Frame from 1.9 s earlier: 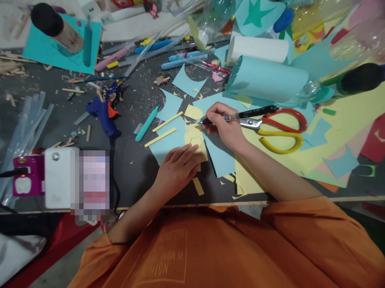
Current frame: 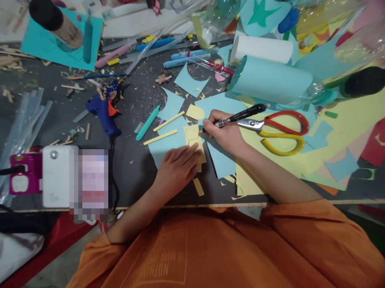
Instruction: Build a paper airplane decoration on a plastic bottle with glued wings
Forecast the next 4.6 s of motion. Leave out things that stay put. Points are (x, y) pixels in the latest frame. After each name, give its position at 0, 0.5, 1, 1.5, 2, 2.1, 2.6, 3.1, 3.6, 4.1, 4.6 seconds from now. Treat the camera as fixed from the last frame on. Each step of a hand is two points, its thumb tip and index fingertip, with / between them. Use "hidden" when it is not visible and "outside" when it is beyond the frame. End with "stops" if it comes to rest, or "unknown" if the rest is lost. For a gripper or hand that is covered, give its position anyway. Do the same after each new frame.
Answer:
black pen: (235, 118) (237, 118) (227, 127) (226, 127) (229, 123) (229, 124) (236, 119) (234, 120) (233, 120) (232, 115) (239, 113)
left hand: (194, 162)/(200, 153) (194, 162)/(199, 159) (194, 162)/(201, 153) (194, 163)/(201, 153) (193, 162)/(201, 152) (193, 163)/(201, 151) (193, 163)/(201, 152) (193, 163)/(201, 152) (193, 163)/(201, 153) (193, 163)/(201, 152) (185, 155)/(188, 140)
right hand: (201, 122)/(215, 130) (198, 115)/(210, 127) (193, 126)/(206, 133) (193, 128)/(204, 133) (196, 124)/(208, 132) (198, 124)/(210, 131) (203, 122)/(216, 129) (202, 120)/(215, 130) (200, 122)/(214, 130) (203, 123)/(217, 129) (207, 115)/(216, 125)

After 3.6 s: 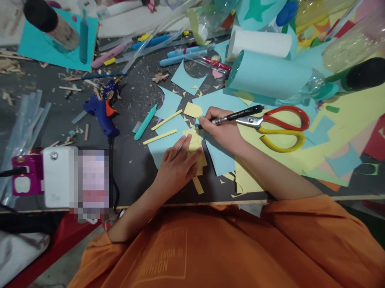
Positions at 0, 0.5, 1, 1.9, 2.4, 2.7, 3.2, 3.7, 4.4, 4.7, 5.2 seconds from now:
black pen: (230, 117) (230, 112) (237, 110) (245, 113) (238, 117) (230, 120) (223, 123) (224, 121) (221, 125) (227, 122) (221, 126)
yellow paper strip with drawn circles: (197, 146) (196, 146) (191, 145) (184, 132) (193, 139) stops
left hand: (192, 162)/(200, 151) (192, 162)/(200, 150) (184, 153)/(186, 139) (185, 138)/(180, 132) (186, 139)/(184, 128) (193, 150)/(189, 126) (192, 150)/(187, 123) (192, 150)/(188, 123) (193, 150)/(188, 123) (192, 152)/(186, 125) (190, 153)/(189, 126)
right hand: (198, 120)/(212, 128) (201, 121)/(215, 127) (204, 112)/(214, 123) (223, 93)/(210, 108) (202, 112)/(208, 117) (193, 121)/(206, 130) (190, 126)/(204, 133) (192, 128)/(206, 134) (189, 127)/(201, 131) (192, 123)/(202, 127) (189, 129)/(201, 132)

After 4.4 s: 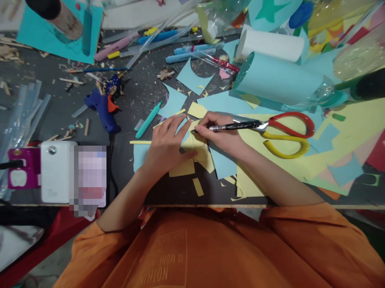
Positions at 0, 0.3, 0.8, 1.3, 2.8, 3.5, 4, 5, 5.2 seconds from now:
black pen: (226, 127) (233, 125) (225, 128) (226, 128) (232, 124) (234, 122) (239, 121) stops
left hand: (194, 151)/(191, 123) (194, 152)/(189, 125) (192, 153)/(192, 126) (194, 153)/(189, 123) (192, 153)/(192, 125) (192, 154)/(196, 130) stops
right hand: (192, 127)/(205, 133) (196, 124)/(206, 128) (193, 130)/(205, 133) (193, 128)/(205, 133) (201, 119)/(213, 128) (204, 118)/(216, 126) (206, 117)/(218, 126) stops

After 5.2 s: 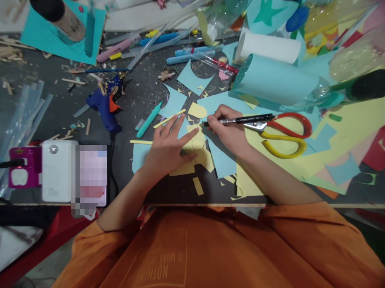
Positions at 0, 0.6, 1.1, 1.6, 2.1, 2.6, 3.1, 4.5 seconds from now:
black pen: (238, 120) (240, 117) (239, 119) (239, 118) (240, 118) (238, 118) (245, 121) (186, 151)
yellow paper strip with drawn circles: (196, 142) (196, 142) (196, 143) (196, 143) (196, 143) (196, 143) (196, 142) (183, 109)
left hand: (193, 152)/(197, 130) (193, 153)/(197, 130) (193, 153)/(197, 130) (193, 153)/(197, 130) (193, 153)/(197, 131) (193, 153)/(197, 130) (196, 152)/(191, 123) (178, 109)/(178, 122)
right hand: (207, 117)/(218, 126) (209, 125)/(221, 131) (208, 124)/(220, 131) (209, 121)/(220, 129) (209, 119)/(221, 127) (206, 125)/(221, 131) (210, 109)/(215, 122) (208, 119)/(211, 128)

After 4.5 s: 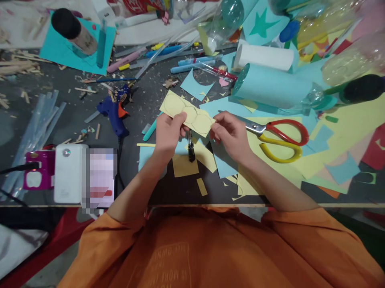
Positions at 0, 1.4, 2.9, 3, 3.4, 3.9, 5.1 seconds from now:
yellow paper strip with drawn circles: (187, 114) (172, 130) (174, 128) (169, 128) (171, 132) (175, 133) (173, 126)
scissors with red and yellow handles: (271, 135) (267, 133) (233, 171) (233, 170) (231, 170) (228, 168) (231, 170)
left hand: (183, 114)/(182, 125) (196, 125)/(200, 142) (190, 123)/(196, 144) (187, 121)/(195, 143) (190, 122)/(196, 146) (195, 127)/(201, 148) (193, 123)/(199, 142)
right hand: (211, 123)/(214, 131) (276, 144)/(261, 125) (228, 164)/(224, 180) (228, 164)/(223, 179) (226, 165)/(223, 180) (225, 163)/(219, 178) (226, 166)/(223, 178)

